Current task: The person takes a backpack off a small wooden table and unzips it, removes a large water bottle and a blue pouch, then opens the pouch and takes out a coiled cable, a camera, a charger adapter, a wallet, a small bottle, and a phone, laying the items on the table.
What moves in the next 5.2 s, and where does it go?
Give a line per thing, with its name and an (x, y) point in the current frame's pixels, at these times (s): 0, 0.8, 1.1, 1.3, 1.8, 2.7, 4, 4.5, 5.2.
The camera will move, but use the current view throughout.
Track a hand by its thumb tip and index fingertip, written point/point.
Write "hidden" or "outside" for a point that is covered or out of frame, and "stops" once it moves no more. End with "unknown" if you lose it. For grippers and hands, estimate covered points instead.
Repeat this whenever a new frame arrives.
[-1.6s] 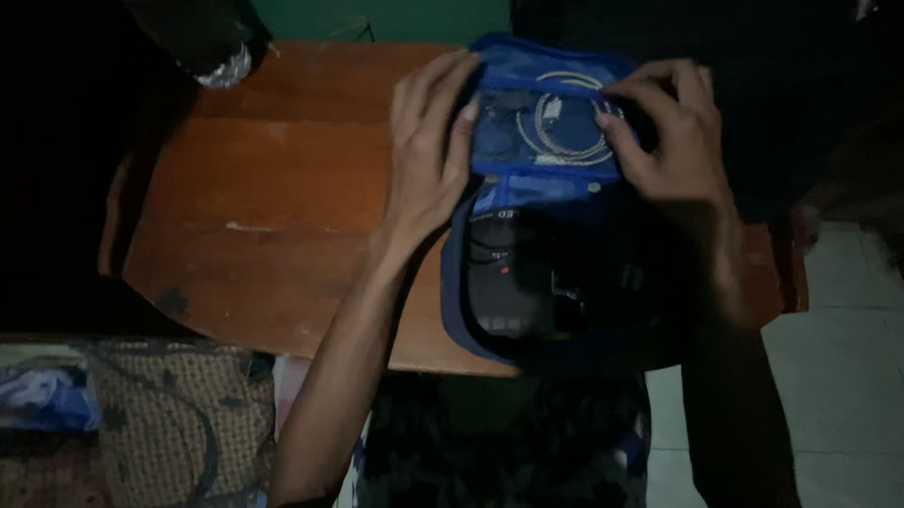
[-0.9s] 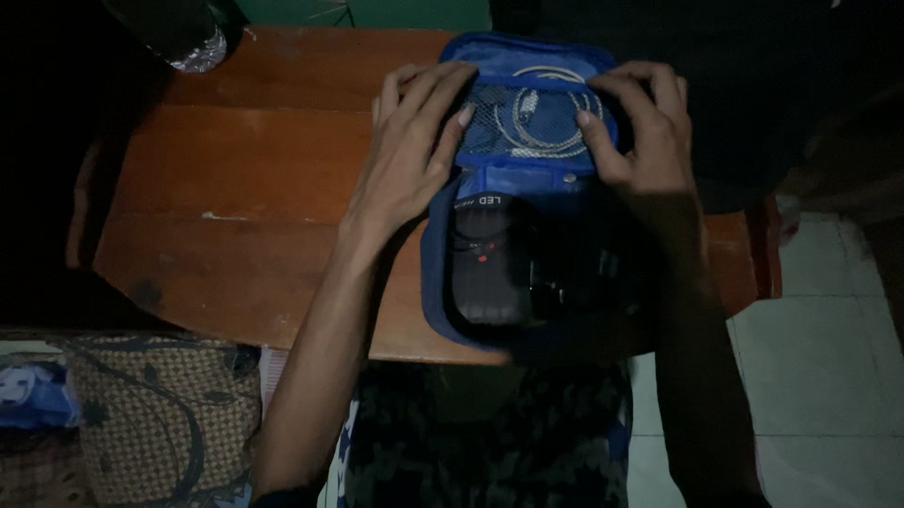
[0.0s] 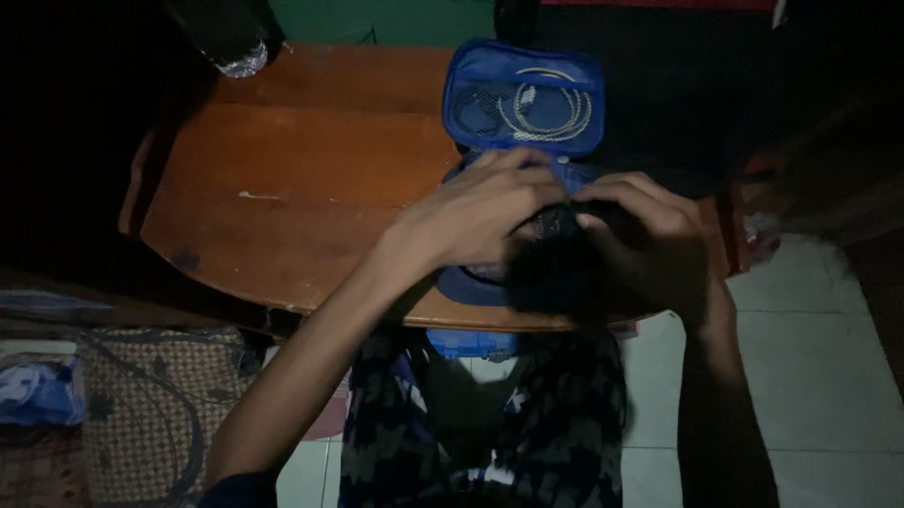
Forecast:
small black camera with strap: (554, 233) (563, 209) (581, 200) (574, 191) (483, 248) (440, 292) (404, 233) (384, 230) (268, 145)
left hand: (536, 238)/(566, 195) (511, 200)/(534, 190) (533, 182)/(554, 172) (519, 163)/(548, 130) (411, 230)/(439, 154) (355, 280)/(367, 243) (335, 243)/(355, 204) (318, 265)/(322, 209) (214, 167)/(211, 137)
right hand: (583, 218)/(580, 196) (569, 268)/(570, 173) (573, 263)/(579, 155) (570, 277)/(580, 141) (478, 353)/(437, 201) (424, 363)/(369, 315) (370, 308)/(374, 194) (363, 297)/(339, 196) (264, 185)/(254, 114)

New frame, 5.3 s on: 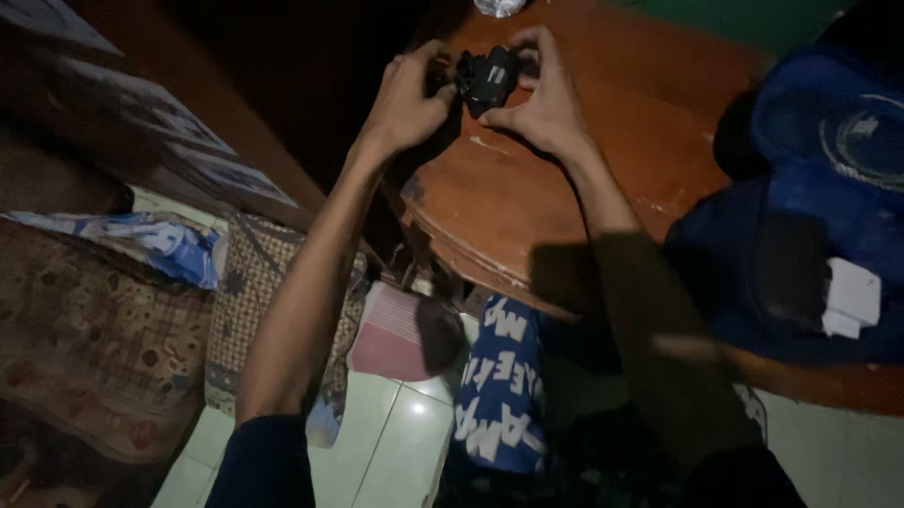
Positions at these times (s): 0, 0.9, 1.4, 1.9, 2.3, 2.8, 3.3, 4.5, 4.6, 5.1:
small black camera with strap: (486, 79) (474, 32) (475, 28) stops
black wallet: (791, 268) (791, 268) (791, 268) (791, 268) (791, 268) (791, 268) (791, 268) (791, 268) (779, 265) (733, 253)
left hand: (447, 90)/(454, 57) (444, 56)/(441, 14) (434, 60)/(439, 16) (442, 58)/(442, 13) (445, 62)/(450, 21) (449, 63)/(444, 15) (452, 57)/(434, 6) (672, 123)/(714, 53) (733, 160)/(786, 102) (743, 265)/(766, 195)
right hand: (482, 117)/(509, 45) (470, 69)/(491, 20) (468, 67)/(502, 15) (471, 62)/(488, 13) (474, 71)/(497, 9) (467, 73)/(495, 4) (472, 70)/outside (676, 163)/(674, 124) (761, 181)/(758, 139) (797, 269)/(798, 242)

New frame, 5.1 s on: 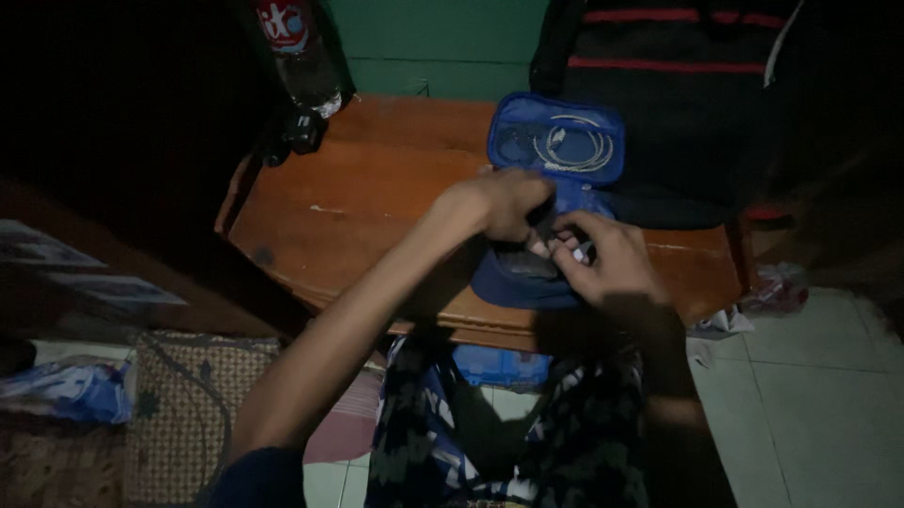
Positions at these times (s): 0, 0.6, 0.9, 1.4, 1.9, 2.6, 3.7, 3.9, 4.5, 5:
black wallet: (525, 250) (530, 238) (521, 175) (409, 113) (397, 108) (379, 85) stops
left hand: (537, 257)/(542, 203) (561, 237)/(557, 203) (523, 155)/(512, 125) (396, 139)/(369, 103) (382, 127)/(357, 96) (408, 146)/(381, 109) (397, 148)/(382, 106) (391, 147)/(379, 109) (395, 145)/(386, 103) (403, 147)/(399, 134)
right hand: (554, 247)/(555, 229) (565, 228)/(575, 202) (539, 202)/(547, 172) (440, 118)/(443, 100) (426, 103)/(431, 85) (399, 77)/(406, 70) (421, 164)/(394, 121) (402, 152)/(392, 113) (406, 158)/(397, 122) (428, 164)/(424, 141)

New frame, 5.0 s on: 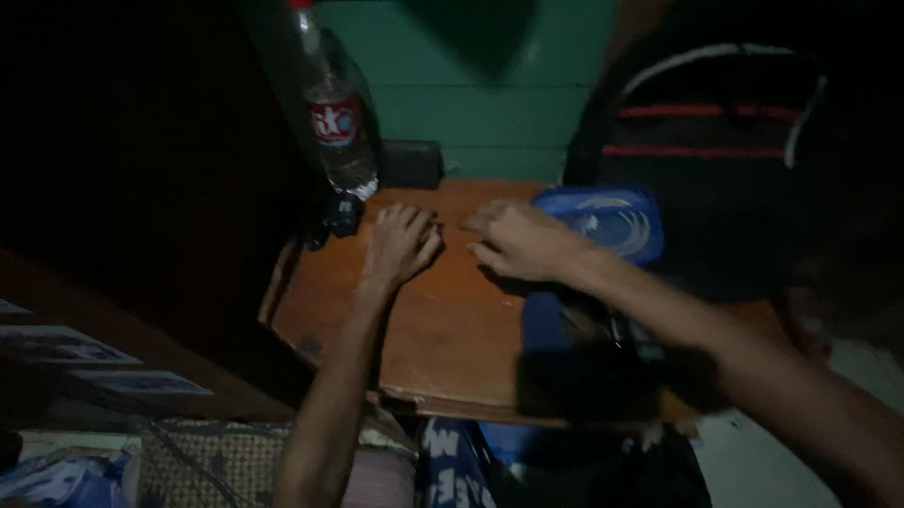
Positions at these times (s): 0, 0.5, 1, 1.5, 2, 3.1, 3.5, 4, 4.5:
small red bottle: hidden (618, 339) (622, 342) (621, 270) (538, 279) (407, 250) (400, 222) (376, 195) (371, 197)
left hand: (442, 228)/(438, 216) (568, 303)/(569, 282) (608, 365)/(611, 321) (604, 325)/(627, 262) (548, 311)/(527, 252) (420, 267)/(402, 238) (399, 251)/(372, 218) (386, 253)/(352, 218) (385, 254)/(355, 221)
right hand: (475, 248)/(468, 225) (624, 308)/(609, 293) (635, 340)/(618, 317) (621, 303)/(619, 261) (542, 298)/(527, 253) (418, 262)/(416, 228) (400, 234)/(402, 207) (369, 207)/(371, 177) (368, 212)/(373, 195)

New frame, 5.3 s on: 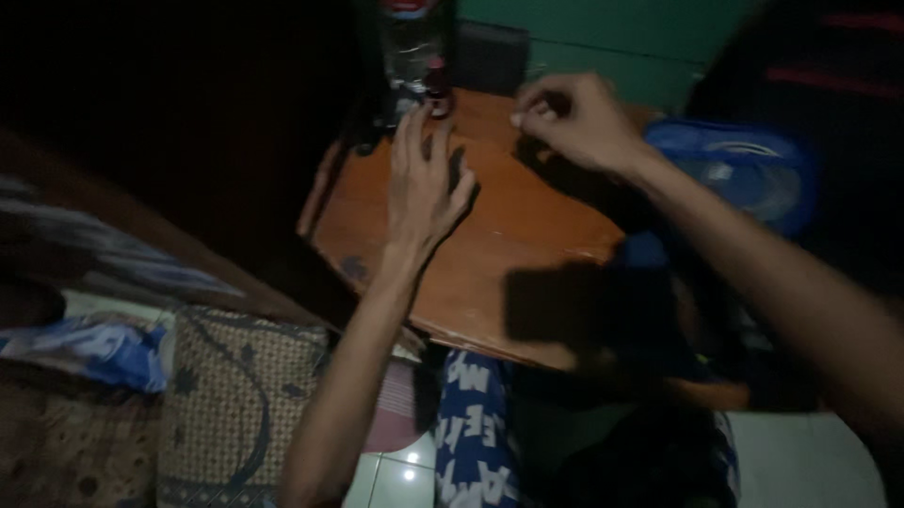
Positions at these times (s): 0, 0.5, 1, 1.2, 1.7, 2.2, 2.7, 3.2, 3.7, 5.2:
brown leather case: hidden (691, 297) hidden hidden hidden (663, 299) (681, 300) (743, 278) (615, 219) hidden
left hand: (466, 165)/(448, 120) (675, 263)/(683, 238) (747, 334)/(742, 284) (751, 323)/(737, 270) (729, 329)/(732, 272) (687, 328)/(657, 264) (697, 299)/(692, 266) (705, 256)/(715, 222) (611, 235)/(605, 174) (493, 165)/(470, 122)
right hand: (521, 122)/(523, 111) (730, 262)/(718, 249) (769, 313)/(761, 279) (772, 314)/(769, 281) (770, 337)/(757, 313) (764, 336)/(754, 308) (767, 331)/(756, 295) (770, 289)/(778, 210) (656, 211)/(665, 144) unknown

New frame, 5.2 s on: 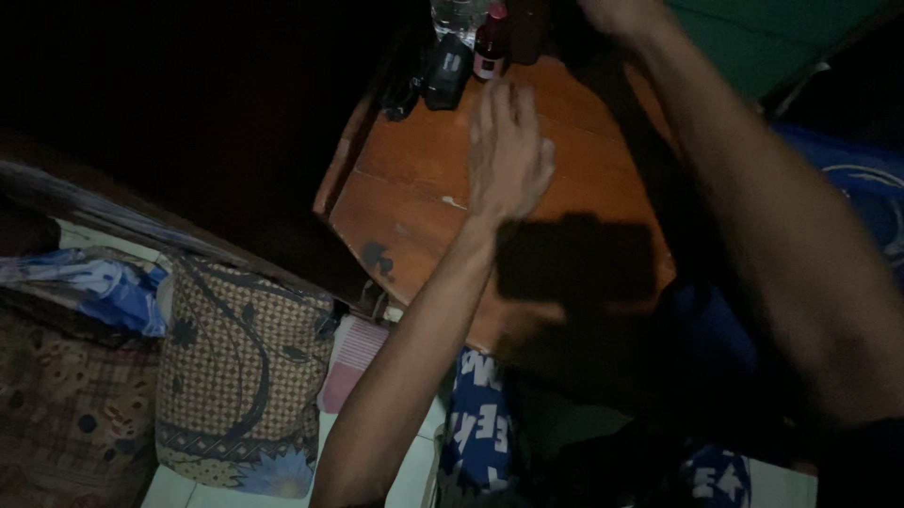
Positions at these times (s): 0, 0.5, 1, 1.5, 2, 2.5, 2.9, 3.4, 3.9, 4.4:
white charger adapter: hidden hidden hidden hidden hidden (693, 298) (756, 295) (867, 292) (616, 253) (446, 164)
left hand: (541, 140)/(522, 84) (544, 140)/(527, 86) (554, 136)/(544, 90) (618, 173)/(616, 115) (760, 322)/(780, 268) (692, 317)/(672, 265) (668, 288)/(668, 224) (868, 318)/(816, 269) (607, 252)/(592, 217) (401, 188)/(385, 170)

